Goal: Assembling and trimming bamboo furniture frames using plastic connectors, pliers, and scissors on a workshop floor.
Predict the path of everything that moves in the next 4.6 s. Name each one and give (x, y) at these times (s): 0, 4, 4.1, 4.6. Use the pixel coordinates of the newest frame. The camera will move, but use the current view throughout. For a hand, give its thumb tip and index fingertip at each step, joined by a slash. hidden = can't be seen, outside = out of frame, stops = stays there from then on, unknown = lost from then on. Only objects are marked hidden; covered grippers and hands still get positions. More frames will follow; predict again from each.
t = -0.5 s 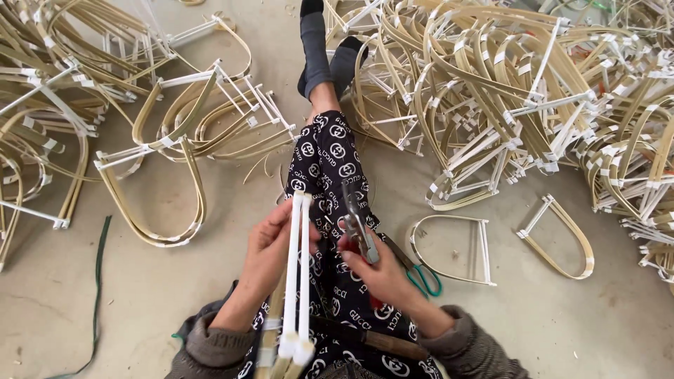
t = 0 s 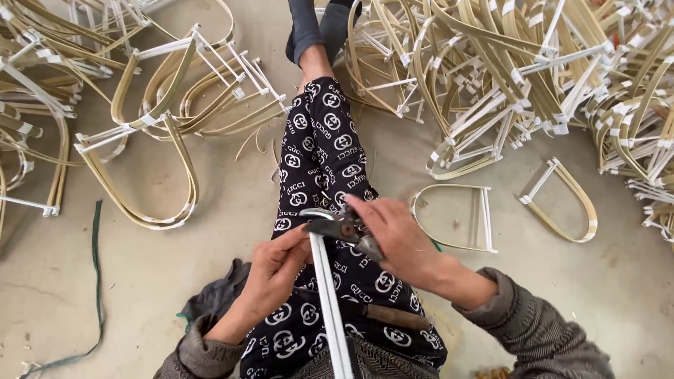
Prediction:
U-shaped bamboo frame with white crossbars: (332, 305) (406, 169) (392, 169) (333, 187)
red-handled pruning shears: (350, 232) (328, 266) stops
left hand: (309, 242)/(319, 242) (370, 126)/(361, 98) (361, 138)/(346, 102) (296, 235)/(260, 174)
right hand: (367, 238)/(351, 193) outside (657, 262)/(613, 222) (367, 164)/(359, 147)

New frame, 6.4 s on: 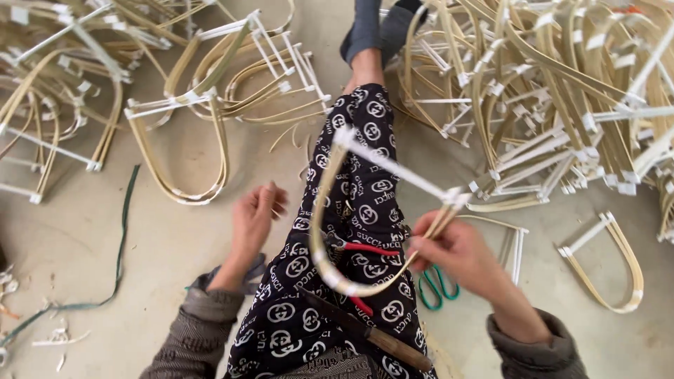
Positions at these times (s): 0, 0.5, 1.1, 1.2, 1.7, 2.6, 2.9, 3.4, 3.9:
red-handled pruning shears: (350, 263) (350, 263) (326, 265) (325, 263) (348, 250) (370, 262) (366, 253) (393, 218) (366, 231)
U-shaped bamboo frame with white crossbars: (179, 149) (155, 166) (146, 221) (148, 270) (241, 309) (347, 318) (346, 311) (305, 235) (288, 296)
left hand: (269, 185)/(278, 195) (197, 174)/(194, 165) (127, 202)/(151, 190) (177, 198)/(200, 188) (280, 235)/(290, 206) (329, 257)/(344, 240) (327, 250)/(342, 237) (230, 216)/(225, 178) (338, 237)/(342, 215)
right hand: (422, 239)/(419, 232) (466, 163)/(456, 151) (346, 289)/(339, 240) (344, 294)/(336, 241) (358, 275)/(353, 222) (379, 281)/(371, 233) (362, 259)/(364, 232) (373, 228)/(367, 211) (336, 253)/(336, 228)

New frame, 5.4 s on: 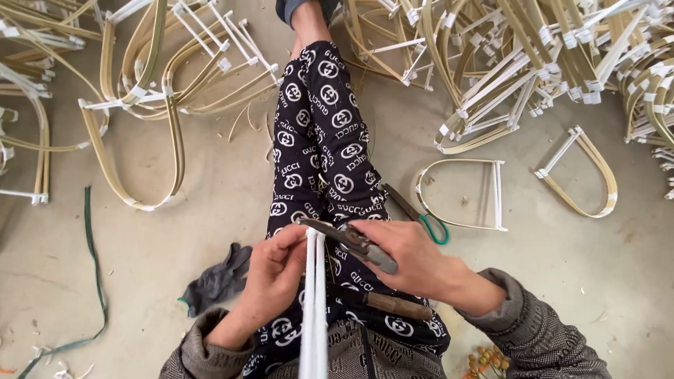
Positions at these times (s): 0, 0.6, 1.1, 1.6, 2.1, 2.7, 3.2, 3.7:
red-handled pruning shears: (356, 244) (350, 240) (344, 241) (337, 206) (338, 222) stops
U-shaped bamboo frame with white crossbars: (315, 305) (310, 305) (308, 311) (241, 230) (357, 190) (343, 175) (422, 40) hidden
left hand: (308, 244)/(321, 232) (307, 241)/(319, 223) (308, 245)/(320, 230) (176, 176)/(186, 154) (285, 265)/(279, 185) (298, 284)/(314, 267) (200, 212)/(202, 179) (200, 174)/(198, 156)
right hand: (359, 254)/(353, 227) (360, 258)/(349, 207) (350, 249)/(341, 213) (332, 239)/(336, 179) (353, 192)/(338, 173) (358, 178)/(342, 167) (456, 122)/(439, 107) (325, 198)/(316, 185)

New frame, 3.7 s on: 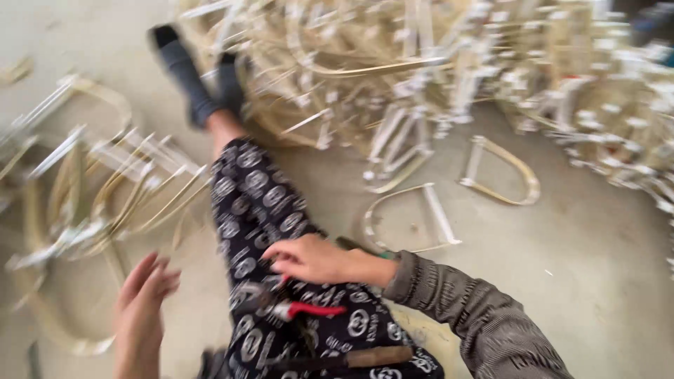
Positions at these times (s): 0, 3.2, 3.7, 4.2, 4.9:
U-shaped bamboo frame with white crossbars: hidden hidden hidden (159, 200) (147, 269)
U-shaped bamboo frame with white crossbars: hidden (464, 67) (462, 84) (437, 102) hidden
right hand: (279, 258)/(269, 248) (492, 102)/(507, 81) (486, 145)/(484, 153) (446, 220)/(450, 198) (251, 237)/(242, 221)

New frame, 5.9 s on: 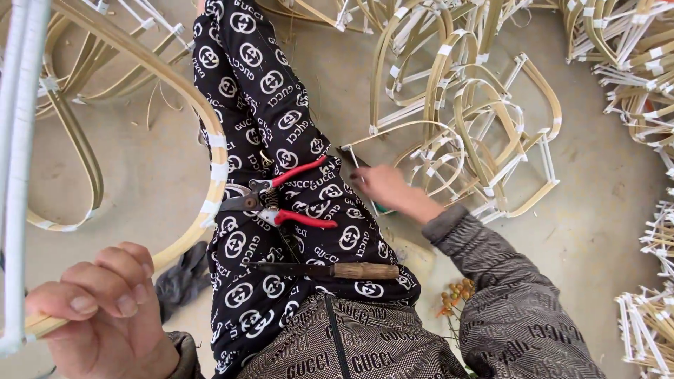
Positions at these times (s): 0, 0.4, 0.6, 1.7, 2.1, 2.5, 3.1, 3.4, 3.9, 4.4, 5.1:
U-shaped bamboo frame with white crossbars: (111, 174) (90, 180) (87, 166) outside outside outside outside outside (28, 228) (166, 182) (175, 189)
green-handled scissors: (369, 184) (375, 181) (369, 182) (276, 194) (276, 186) (301, 188) (262, 285) (267, 275) (278, 266) (314, 114) (301, 139)
thin bamboo frame with white crossbar: (406, 166) (440, 168) stops
left hand: (41, 329)/(92, 312) (62, 321)/(101, 302) (52, 313)/(103, 290) outside/(3, 373) outside outside outside outside outside (40, 326)/(116, 319) (40, 235)/outside
right hand: (359, 182)/(357, 175) (377, 179)/(387, 172) (360, 175)/(364, 165) (293, 200)/(279, 172) (303, 200)/(284, 171) (300, 218)/(295, 194) (305, 251)/(255, 338) (301, 257)/(276, 313) (311, 259)/(304, 295) (279, 155)/(272, 131) (282, 177)/(279, 159)

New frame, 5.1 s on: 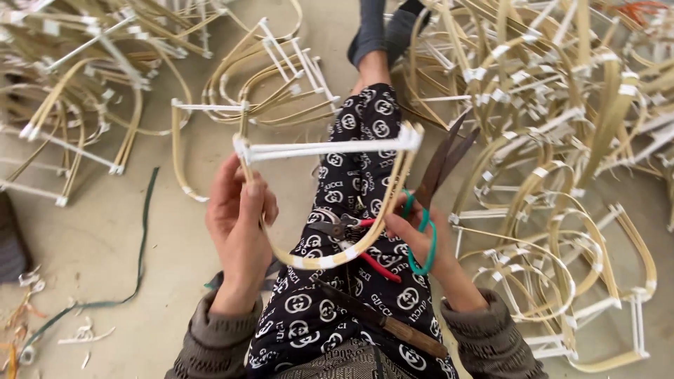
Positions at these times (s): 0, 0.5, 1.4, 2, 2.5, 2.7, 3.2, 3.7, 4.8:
red-handled pruning shears: (354, 236) (354, 236) (387, 231) (371, 237) (373, 241) (374, 242) (377, 248) (377, 248) (359, 230)
U-shaped bamboo frame with white crossbars: (326, 195) (269, 289) (299, 316) (323, 307) (315, 249) (326, 266) (330, 290) (324, 248) (286, 301)
green-handled scissors: (425, 196) (379, 179) (362, 177) stops
left hand: (257, 186)/(248, 153) (284, 220)/(295, 207) (323, 254)/(338, 247) (309, 225)/(321, 208) (342, 271)/(356, 224) (342, 264)/(357, 234) (336, 230)/(349, 219) (287, 181)/(295, 174) (314, 244)/(324, 221)
right hand: (392, 219)/(392, 206) (385, 197)/(388, 166) (396, 253)/(399, 216) (369, 259)/(377, 208) (376, 257)/(368, 238) (377, 261)/(370, 244) (371, 230)/(364, 213) (391, 198)/(365, 189) (367, 245)/(360, 209)

